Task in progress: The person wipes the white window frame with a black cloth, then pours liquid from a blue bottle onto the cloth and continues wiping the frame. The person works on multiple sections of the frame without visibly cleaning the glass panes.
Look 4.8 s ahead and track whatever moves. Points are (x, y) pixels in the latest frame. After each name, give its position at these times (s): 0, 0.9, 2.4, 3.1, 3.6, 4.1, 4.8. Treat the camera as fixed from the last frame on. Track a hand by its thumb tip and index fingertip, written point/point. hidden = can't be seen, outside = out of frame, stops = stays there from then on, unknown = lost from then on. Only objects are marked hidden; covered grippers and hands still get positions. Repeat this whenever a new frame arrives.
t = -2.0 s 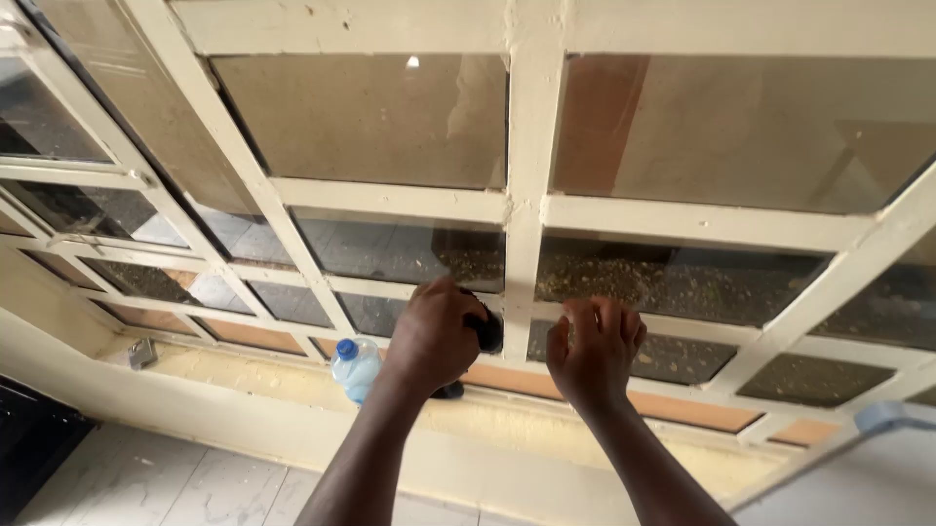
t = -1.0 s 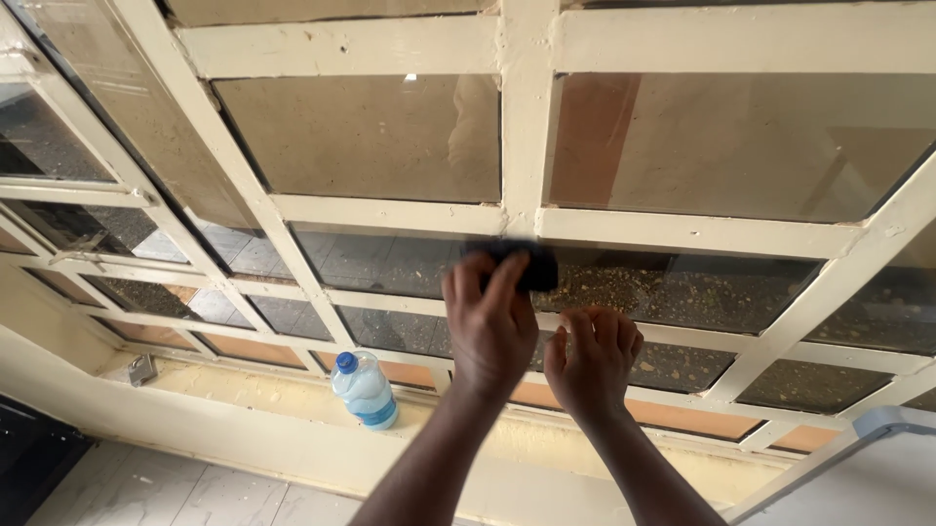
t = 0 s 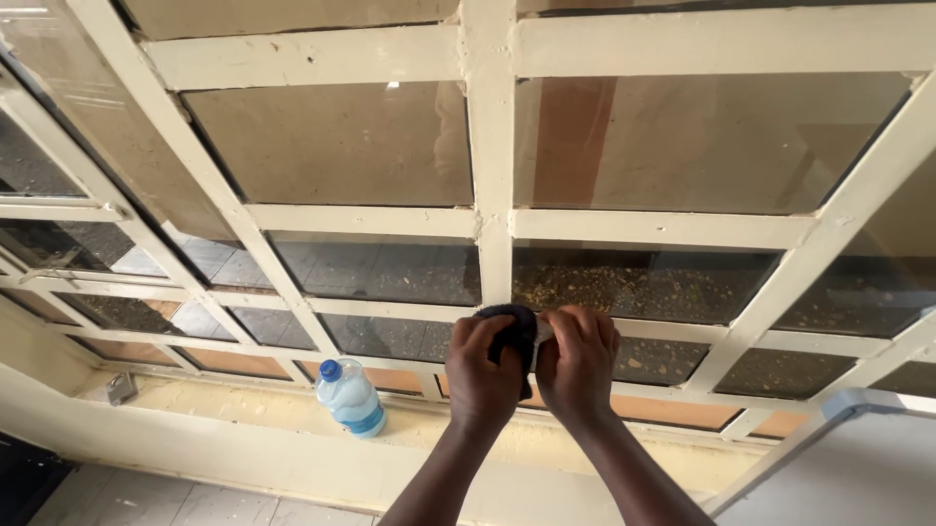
black cloth: (513, 327) (546, 325) (640, 331) (639, 339) (633, 311) (605, 296) (575, 298)
left hand: (508, 340)/(514, 317) (509, 256)/(507, 234) (507, 230)/(484, 208) (500, 213)/(478, 212) (499, 201)/(480, 207) stops
right hand: (550, 337)/(539, 320) (550, 341)/(555, 329) (639, 339)/(645, 324) (647, 350)/(654, 328) (633, 320)/(643, 297) (614, 306)/(615, 286) (579, 308)/(584, 289)

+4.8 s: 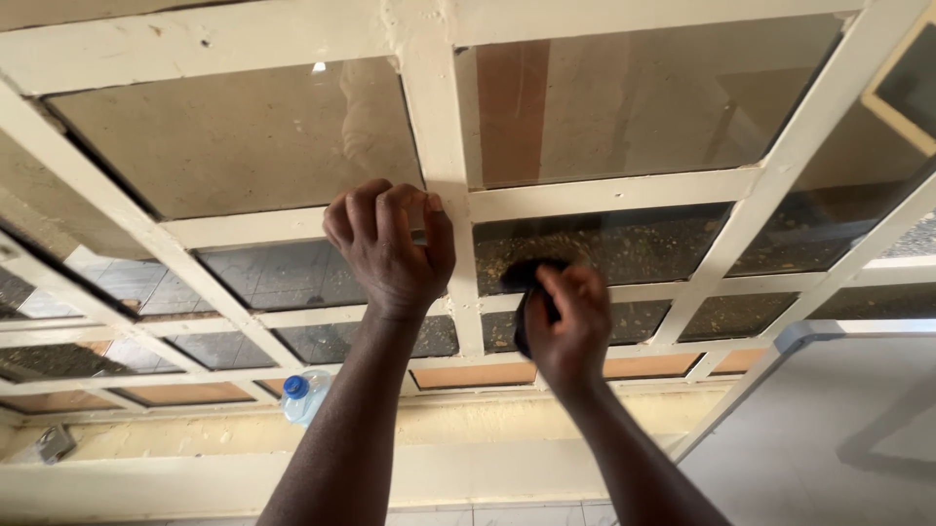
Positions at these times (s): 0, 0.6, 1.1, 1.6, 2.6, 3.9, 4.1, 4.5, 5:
black cloth: (529, 285) (486, 296) (590, 293) (671, 267) (651, 262) (564, 278) (568, 255) (554, 250) (505, 249)
right hand: (535, 295)/(537, 274) (493, 310)/(483, 296) (595, 300)/(594, 283) (684, 262)/(694, 241) (660, 261)/(674, 236) (568, 286)/(568, 263) (576, 260)/(581, 237) (562, 252)/(566, 225) (517, 259)/(516, 236)

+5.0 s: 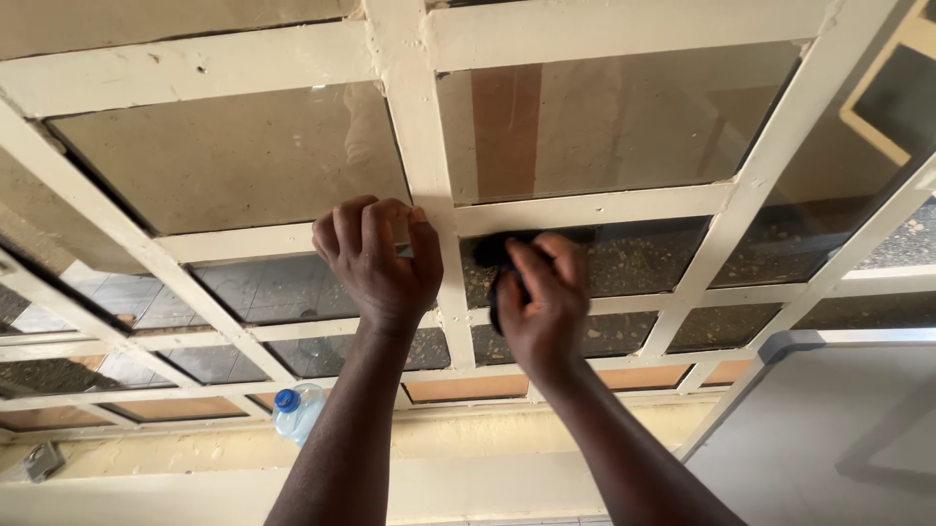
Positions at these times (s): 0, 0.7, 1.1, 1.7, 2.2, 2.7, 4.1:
black cloth: (499, 260) (560, 298) (553, 298) (644, 300) (613, 301) (588, 299) (508, 270)
right hand: (510, 269)/(509, 247) (569, 310)/(563, 287) (560, 317)/(555, 296) (645, 312)/(647, 290) (625, 305)/(627, 285) (593, 303)/(600, 283) (515, 275)/(518, 252)

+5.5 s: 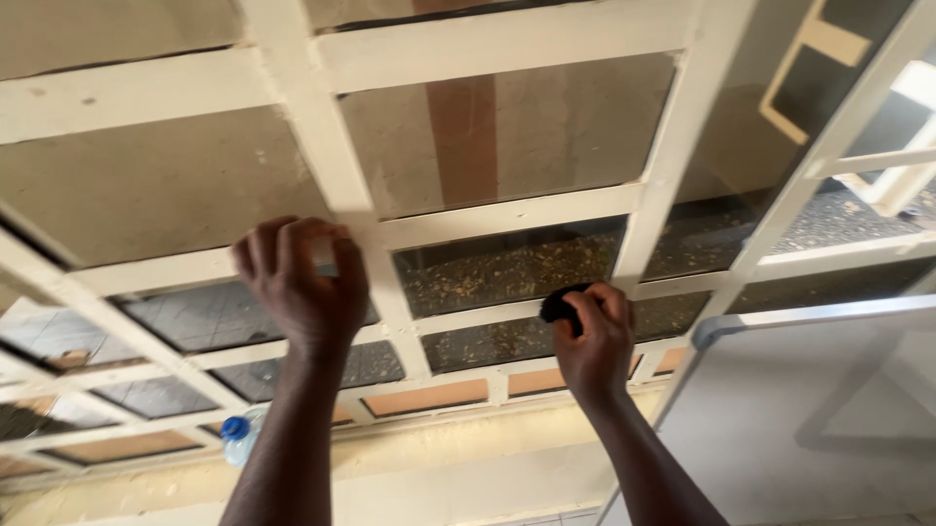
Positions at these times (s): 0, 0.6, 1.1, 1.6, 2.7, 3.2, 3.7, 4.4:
black cloth: (562, 307) (591, 254) (580, 283) (551, 276) (459, 285) (455, 268) (412, 323) (561, 307)
left hand: (335, 231)/(330, 230) (334, 233)/(329, 239) (330, 230)/(326, 237) (334, 231)/(326, 238) (337, 231)/(328, 237) (336, 229)/(329, 236) (335, 228)/(329, 233) (308, 238)/(302, 241)
right hand: (567, 321)/(564, 301) (601, 253)/(600, 229) (590, 283)/(599, 259) (558, 277)/(564, 251) (470, 293)/(467, 272) (466, 272)/(462, 247) (426, 335)/(415, 319) (566, 320)/(559, 300)

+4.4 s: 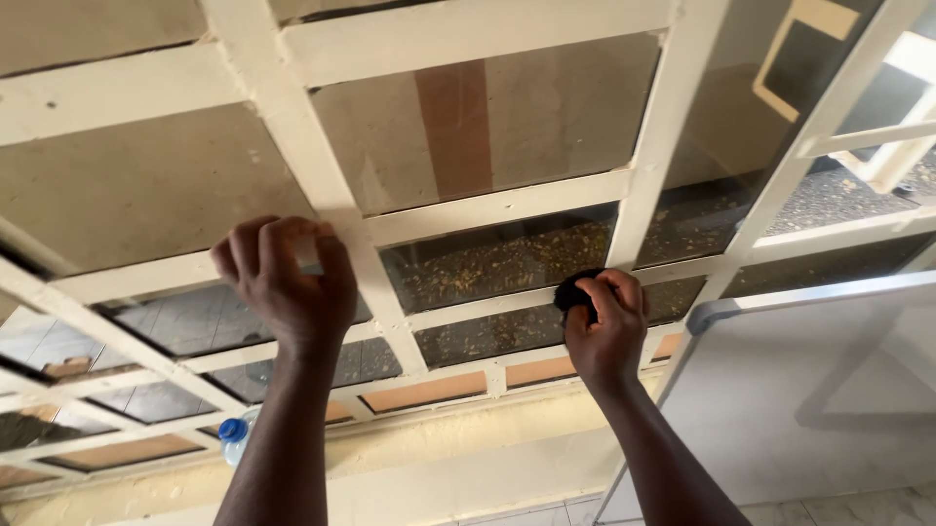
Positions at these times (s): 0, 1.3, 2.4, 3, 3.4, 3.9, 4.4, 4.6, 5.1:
black cloth: (576, 294) (446, 308) (508, 271) (405, 292) (400, 302) (453, 294) (559, 267) (562, 255) (541, 323)
right hand: (582, 307)/(575, 286) (445, 316)/(441, 302) (510, 276)/(516, 256) (413, 297)/(408, 285) (414, 305)/(406, 293) (464, 291)/(456, 274) (572, 262)/(573, 239) (574, 243)/(573, 220) (550, 324)/(555, 299)

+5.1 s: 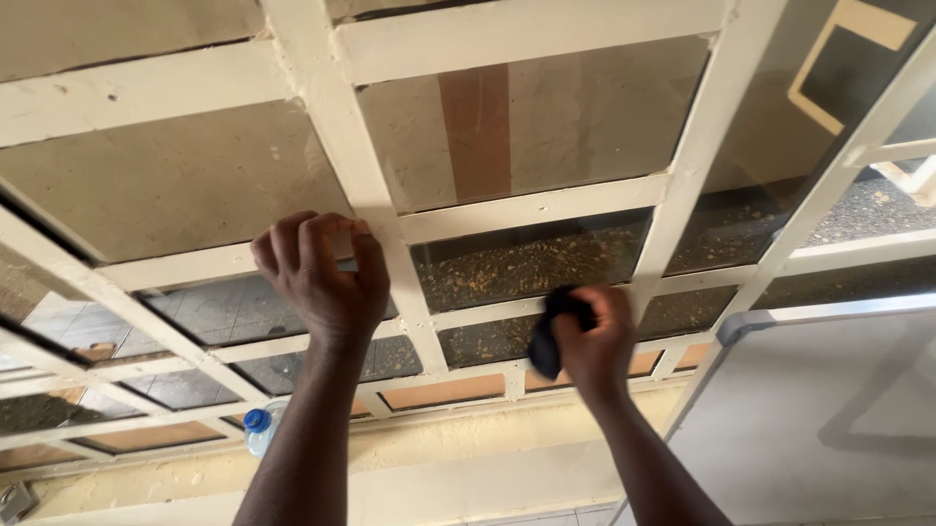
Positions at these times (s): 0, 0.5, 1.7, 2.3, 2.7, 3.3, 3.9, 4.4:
black cloth: (557, 321) (664, 222) (642, 265) (567, 287) (729, 224) (683, 269) (666, 284) (720, 269)
left hand: (352, 222)/(347, 227) (482, 207)/(485, 192) (535, 186)/(542, 190) (532, 191)/(535, 189) (530, 193)/(531, 190) (679, 178)/(693, 165) (665, 180)/(672, 170) (669, 172)/(681, 170)
right hand: (566, 323)/(572, 298) (671, 224)/(685, 196) (643, 265)/(654, 241) (577, 298)/(567, 285) (745, 226)/(761, 196) (687, 269)/(698, 258) (678, 283)/(681, 263) (730, 268)/(745, 248)

